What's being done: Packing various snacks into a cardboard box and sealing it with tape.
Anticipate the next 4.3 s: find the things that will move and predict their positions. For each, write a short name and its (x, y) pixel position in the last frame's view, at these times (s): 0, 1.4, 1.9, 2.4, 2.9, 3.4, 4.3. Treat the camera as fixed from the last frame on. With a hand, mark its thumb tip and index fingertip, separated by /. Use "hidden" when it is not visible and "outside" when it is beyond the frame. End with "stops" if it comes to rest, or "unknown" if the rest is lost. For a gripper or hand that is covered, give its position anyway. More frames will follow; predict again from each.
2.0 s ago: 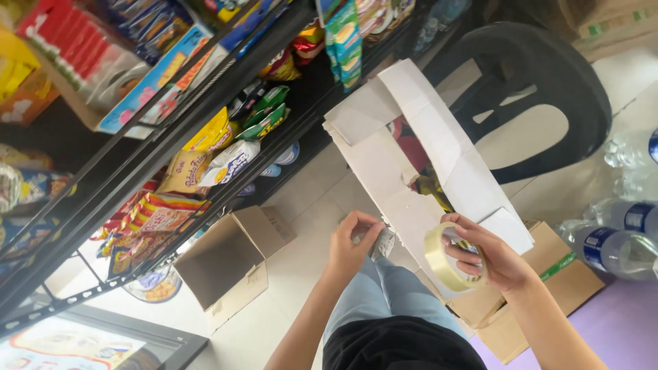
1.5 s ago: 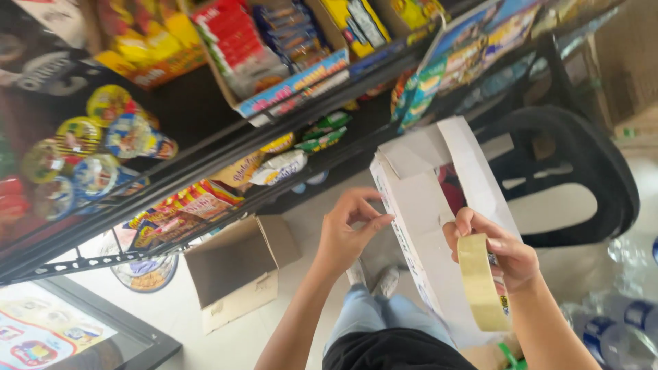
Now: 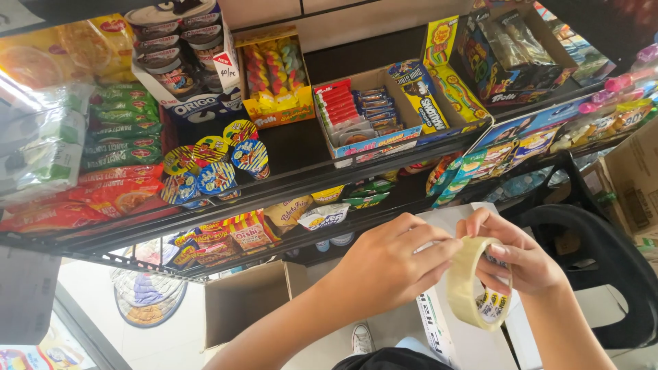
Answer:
roll of clear tape: (479, 283) (519, 294) (500, 238) (486, 265) (573, 284) (519, 285) (499, 294)
left hand: (442, 267)/(456, 244) (483, 286)/(483, 267) (427, 242)/(426, 235) (404, 233)/(402, 235) (420, 267)/(416, 266) (410, 300)/(405, 299) (417, 305)/(409, 304)
right hand: (497, 244)/(475, 236) (530, 244)/(509, 235) (523, 227)/(520, 218) (505, 297)/(503, 285) (593, 294)/(582, 272) (530, 296)/(519, 277) (519, 315)/(504, 291)

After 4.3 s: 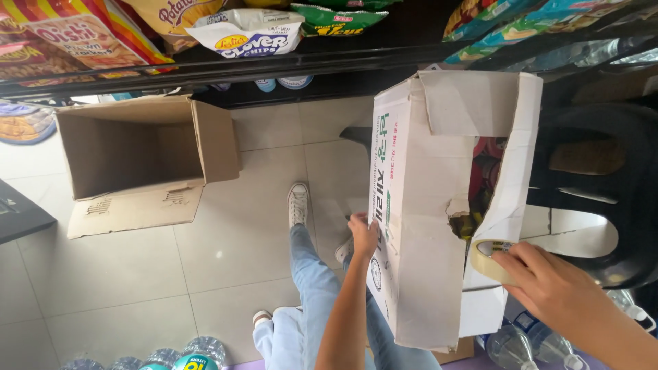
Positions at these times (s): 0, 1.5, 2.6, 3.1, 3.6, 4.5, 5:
roll of clear tape: (496, 261) (556, 302) (594, 246) (540, 233) (512, 233) (499, 226) (483, 219)
white cardboard box: (447, 211) (414, 232) (412, 232) (424, 231) (425, 235) (428, 233) (417, 231)
left hand: (375, 219)/(366, 214) (525, 244)/(522, 228) (519, 230)/(519, 228) (531, 236)/(532, 227) (522, 243)/(527, 236) (524, 237)/(528, 232) (515, 238)/(511, 227)
right hand: (511, 298)/(506, 261) (544, 337)/(535, 307) (568, 257)/(570, 250) (526, 244)/(522, 238) (512, 240)/(507, 234) (503, 226)/(498, 222) (483, 225)/(485, 218)

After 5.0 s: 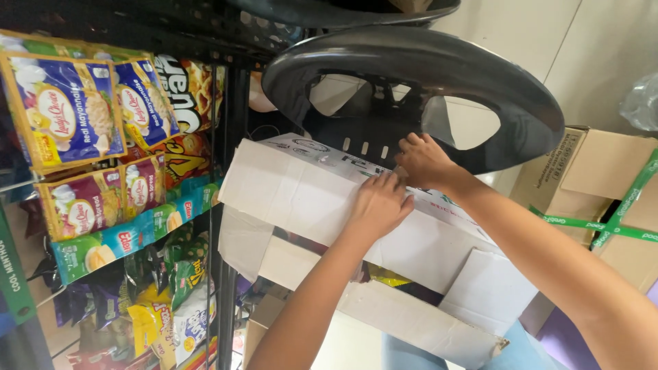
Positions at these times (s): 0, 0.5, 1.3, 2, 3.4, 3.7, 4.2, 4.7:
roll of clear tape: (403, 170) (403, 165) outside stops
white cardboard box: (372, 252) (372, 253) (335, 277) stops
left hand: (408, 197)/(400, 186) (413, 196)/(398, 195) outside outside outside outside unknown
right hand: (403, 183)/(403, 168) (405, 183)/(403, 160) outside unknown

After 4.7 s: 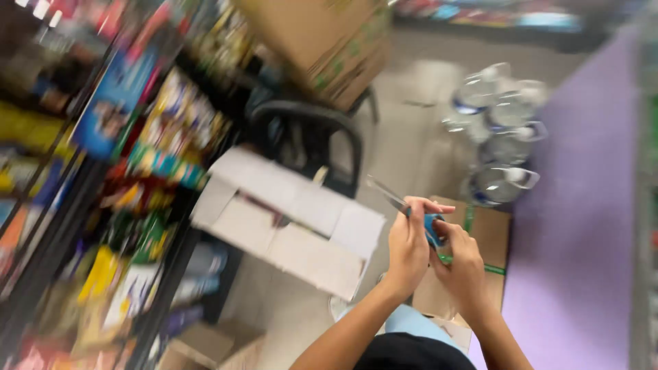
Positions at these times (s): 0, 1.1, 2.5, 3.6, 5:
roll of clear tape: (320, 176) (331, 161) (289, 103) (318, 136) hidden
blue-handled scissors: (413, 213) (387, 208) (359, 207) stops
left hand: (406, 202)/(427, 210) (336, 169)/(328, 168) (303, 132)/(305, 131) (312, 169)/(327, 166) (202, 200)/(201, 201)
right hand: (427, 250)/(435, 226) (372, 184)/(380, 195) (327, 175)/(327, 177) (337, 140)/(333, 141) unknown

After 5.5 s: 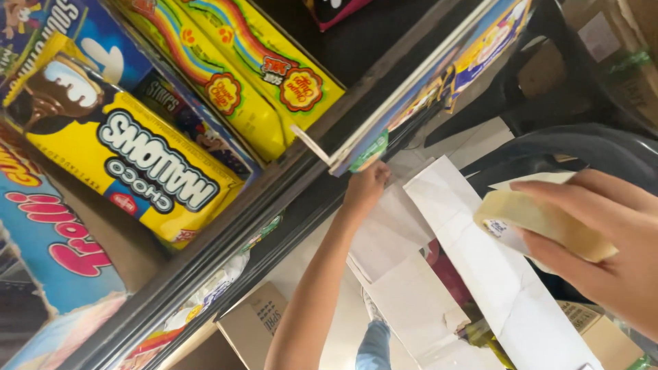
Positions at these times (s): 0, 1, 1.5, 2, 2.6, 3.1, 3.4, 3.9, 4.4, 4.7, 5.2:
roll of clear tape: (543, 219) (455, 197) (440, 190) (441, 192) (483, 241) outside outside outside outside outside outside
left hand: (386, 172)/(385, 172) (372, 177)/(376, 176) (380, 183)/(383, 182) (370, 185)/(368, 181) (435, 251)/(427, 217) (431, 247)/(435, 221) (432, 248)/(440, 219) (441, 248)/(448, 218) (452, 247)/(457, 223) (484, 204)/(495, 176) (482, 200)/(493, 172)
right hand: (523, 243)/(517, 194) (450, 203)/(455, 172) (437, 207)/(443, 179) (435, 209)/(443, 190) (460, 241)/(472, 209) outside outside outside outside outside outside

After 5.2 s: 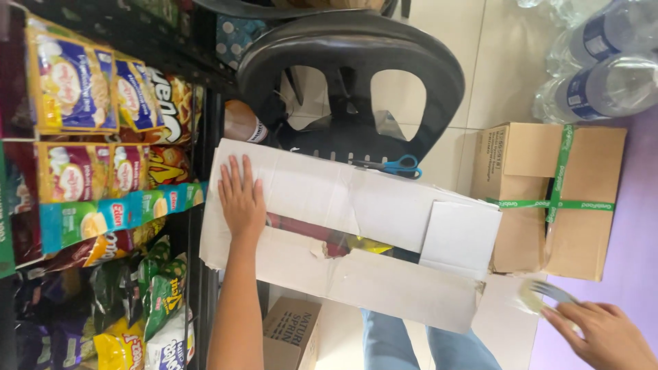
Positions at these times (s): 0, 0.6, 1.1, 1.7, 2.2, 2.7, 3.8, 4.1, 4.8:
roll of clear tape: (548, 299) (571, 272) (542, 243) (524, 220) (559, 227) (559, 227) (506, 223) (500, 235) (500, 235)
blue-handled scissors: (396, 165) (396, 165) (396, 165) (396, 165) (396, 165) (396, 165) (396, 165) (396, 165) (367, 192)
white cardboard box: (350, 234) (327, 228) (323, 228) (321, 222) (324, 236) (340, 241) (305, 245) (293, 239) (330, 290)
left hand: (258, 180)/(245, 156) (450, 308)/(459, 285) (457, 299)/(453, 264) (463, 266)/(465, 233) (424, 244)/(413, 212) (380, 217)/(364, 188) (485, 257)/(491, 234) (470, 267)/(469, 251) (492, 295)/(483, 290)
right hand: (546, 319)/(545, 309) (546, 293)/(562, 292) (519, 261)/(530, 262) (476, 239)/(481, 232) (496, 253)/(484, 237) (513, 246)/(486, 242) (524, 231)/(504, 228) (488, 176)/(477, 172) (386, 199)/(379, 190)

